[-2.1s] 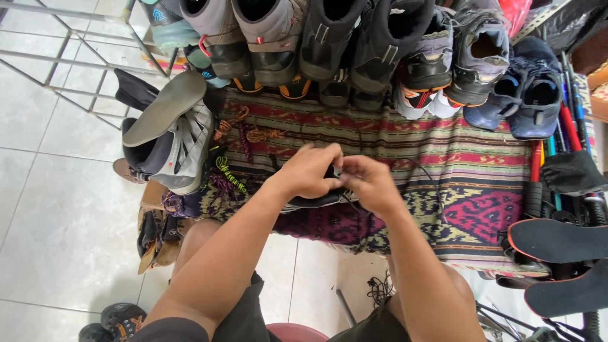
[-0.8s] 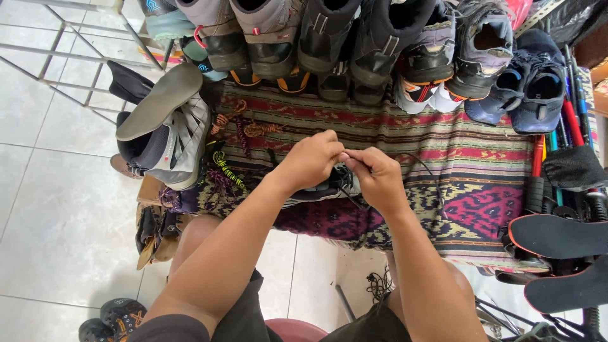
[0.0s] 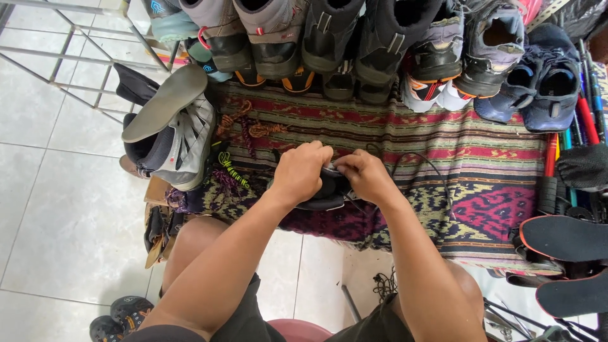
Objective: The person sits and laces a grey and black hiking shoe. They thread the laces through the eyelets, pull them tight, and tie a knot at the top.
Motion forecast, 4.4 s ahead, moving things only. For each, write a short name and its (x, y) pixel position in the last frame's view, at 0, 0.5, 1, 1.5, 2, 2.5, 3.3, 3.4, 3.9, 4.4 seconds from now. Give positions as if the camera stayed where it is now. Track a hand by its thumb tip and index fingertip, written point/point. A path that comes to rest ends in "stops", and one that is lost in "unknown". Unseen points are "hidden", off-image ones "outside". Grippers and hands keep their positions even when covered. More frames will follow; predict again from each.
grey and black hiking shoe: (329, 188) (331, 193) (331, 193) (329, 187) (328, 187) (335, 185) (341, 187) (344, 188) stops
black shoelace: (351, 195) (354, 199) (354, 201) (357, 208) (393, 181) (357, 184) (360, 189) (371, 177) (364, 193) (374, 182)
left hand: (312, 162)/(321, 171) (320, 170)/(322, 183) (312, 173)/(324, 179) (317, 166)/(325, 166) (321, 162)/(323, 158) (319, 157)/(325, 151) (362, 176)/(365, 160) (353, 183)/(358, 171) (362, 167)/(353, 168) (368, 181)/(359, 180)
right hand: (343, 169)/(338, 166) (349, 164)/(350, 170) (342, 172)/(346, 177) (347, 171)/(334, 156) (343, 177)/(334, 178) (384, 151)/(383, 155) (395, 151)/(382, 156) (451, 141)/(447, 152) (421, 162)/(417, 157) (369, 168)/(367, 180)

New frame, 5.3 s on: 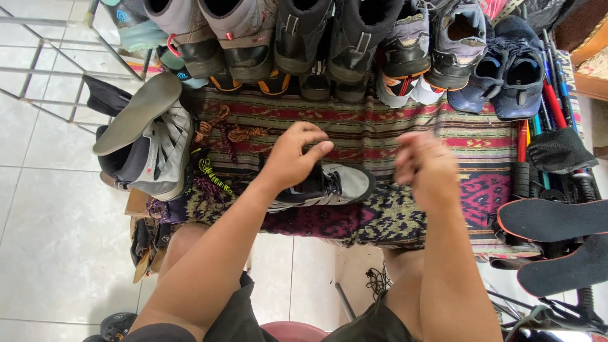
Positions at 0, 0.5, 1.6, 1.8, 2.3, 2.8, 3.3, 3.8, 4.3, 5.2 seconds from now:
black shoelace: (337, 181) (354, 167) (329, 180) (329, 180) (329, 181) (322, 188) (332, 183) (331, 183) (335, 181) (321, 184)
left hand: (331, 146)/(331, 142) (355, 182)/(337, 190) (308, 181)/(320, 160) (308, 181)/(321, 161) (317, 177)/(322, 171) (315, 165)/(324, 160) (331, 177)/(328, 183) (321, 213)/(316, 184) (331, 203)/(323, 189) (332, 164)/(331, 174)
right hand: (424, 131)/(405, 136) (361, 169)/(348, 150) (324, 192)/(324, 192) (322, 195)/(323, 196) (323, 195)/(322, 199) (330, 184)/(325, 182) (417, 131)/(409, 132) (360, 145)/(355, 152) (384, 168)/(395, 153) (330, 201)/(322, 200)

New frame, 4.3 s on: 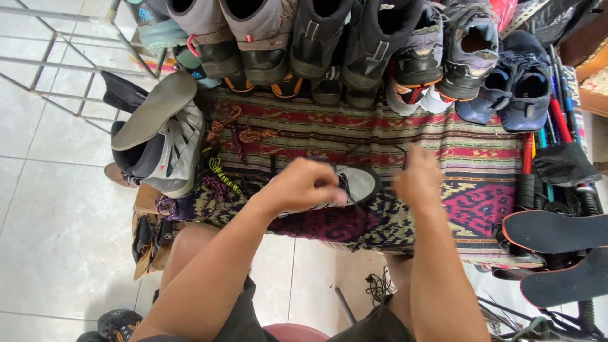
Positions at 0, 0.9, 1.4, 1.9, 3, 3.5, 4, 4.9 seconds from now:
grey and black hiking shoe: (328, 187) (324, 190) (324, 190) (327, 188) (342, 191) (338, 196) (336, 192) (328, 171)
black shoelace: (344, 182) (333, 185) (360, 195) (352, 189) (353, 195) (350, 198) (356, 210) (385, 156)
left hand: (344, 204)/(335, 190) (346, 166)/(344, 176) (355, 191)/(359, 184) (320, 183)/(333, 155) (327, 175)/(333, 186) (321, 180)/(333, 185) (331, 173)/(343, 171) (320, 150)/(335, 145)
right hand: (394, 172)/(406, 157) (341, 202)/(333, 201) (377, 148)/(362, 153) (399, 151)/(394, 142) (354, 179)/(352, 179) (348, 177)/(346, 180) (352, 181)/(346, 169) (351, 173)/(339, 168)

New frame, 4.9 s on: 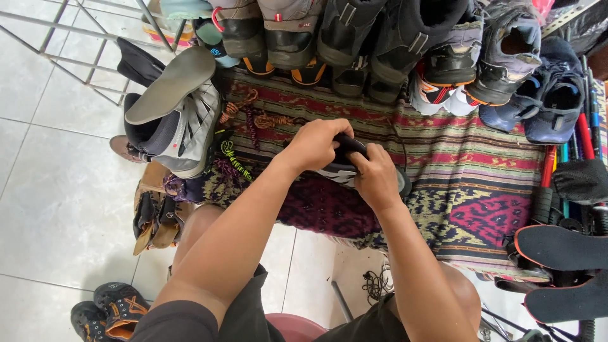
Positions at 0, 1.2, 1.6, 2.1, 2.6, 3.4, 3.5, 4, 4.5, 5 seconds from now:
black shoelace: (401, 152) (368, 173) (369, 180) (366, 179) (364, 174) (365, 174) (364, 178) (362, 185) (350, 177) (355, 169)
left hand: (335, 141)/(350, 137) (326, 138)/(342, 139) (328, 138)/(343, 139) (325, 135)/(339, 136) (326, 139)/(335, 129) (328, 170)/(347, 158) (328, 167)/(348, 160) (326, 171)/(333, 185) (329, 169)/(333, 185) (330, 170)/(346, 169)
right hand: (363, 167)/(352, 161) (389, 158)/(384, 151) (397, 156)/(401, 155) (369, 172)/(372, 174) (590, 179)/(596, 181) (379, 165)/(369, 160) (366, 168)/(358, 161) (360, 165)/(356, 165) (352, 165)/(348, 171) (357, 164)/(345, 164)

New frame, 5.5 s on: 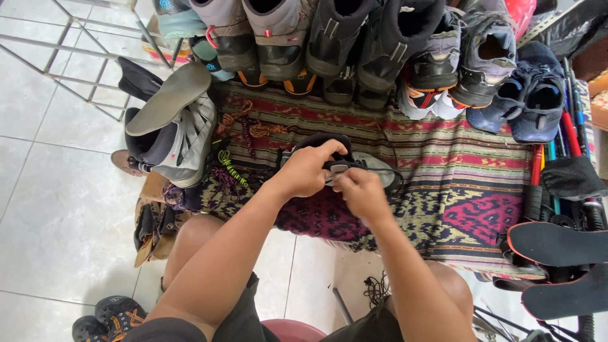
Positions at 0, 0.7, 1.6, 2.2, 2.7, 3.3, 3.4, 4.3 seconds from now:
grey and black hiking shoe: (337, 166) (340, 167) (346, 167) (330, 176) (320, 171) stops
black shoelace: (353, 167) (355, 169) (354, 174) (362, 169) (370, 140) (338, 153) stops
left hand: (325, 171)/(343, 152) (330, 171)/(345, 158) (337, 152)/(340, 136) (365, 172)/(364, 153) (329, 142)/(331, 125) (317, 153)/(319, 132) (317, 154)/(319, 133) (319, 154)/(324, 140)
right hand: (343, 176)/(336, 180) (358, 170)/(366, 168) (352, 190)/(366, 197) (383, 169)/(371, 165) (483, 152)/(481, 159) (344, 155)/(342, 150) (341, 158)/(339, 154) (329, 163)/(329, 166)

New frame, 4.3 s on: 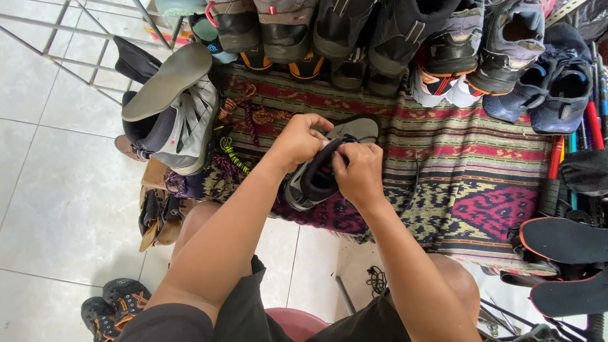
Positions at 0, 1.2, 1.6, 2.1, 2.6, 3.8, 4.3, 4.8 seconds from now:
grey and black hiking shoe: (325, 165) (332, 160) (341, 175) (325, 171) (315, 265) (302, 267) (327, 203) (330, 207)
black shoelace: (348, 141) (353, 137) (354, 155) (332, 173) (332, 173) (332, 173) (332, 173) (339, 191)
left hand: (325, 143)/(331, 128) (331, 157)/(335, 137) (337, 164)/(341, 139) (325, 202)/(322, 176) (247, 217)/(314, 196) (245, 246)/(286, 209) (316, 208)/(304, 205) (311, 192)/(315, 178)
right hand: (336, 152)/(336, 156) (467, 96)/(454, 98) (400, 146)/(403, 148) (349, 190)/(340, 187) (400, 321)/(366, 319) outside/(346, 322) (359, 215)/(357, 200) (368, 223)/(367, 203)

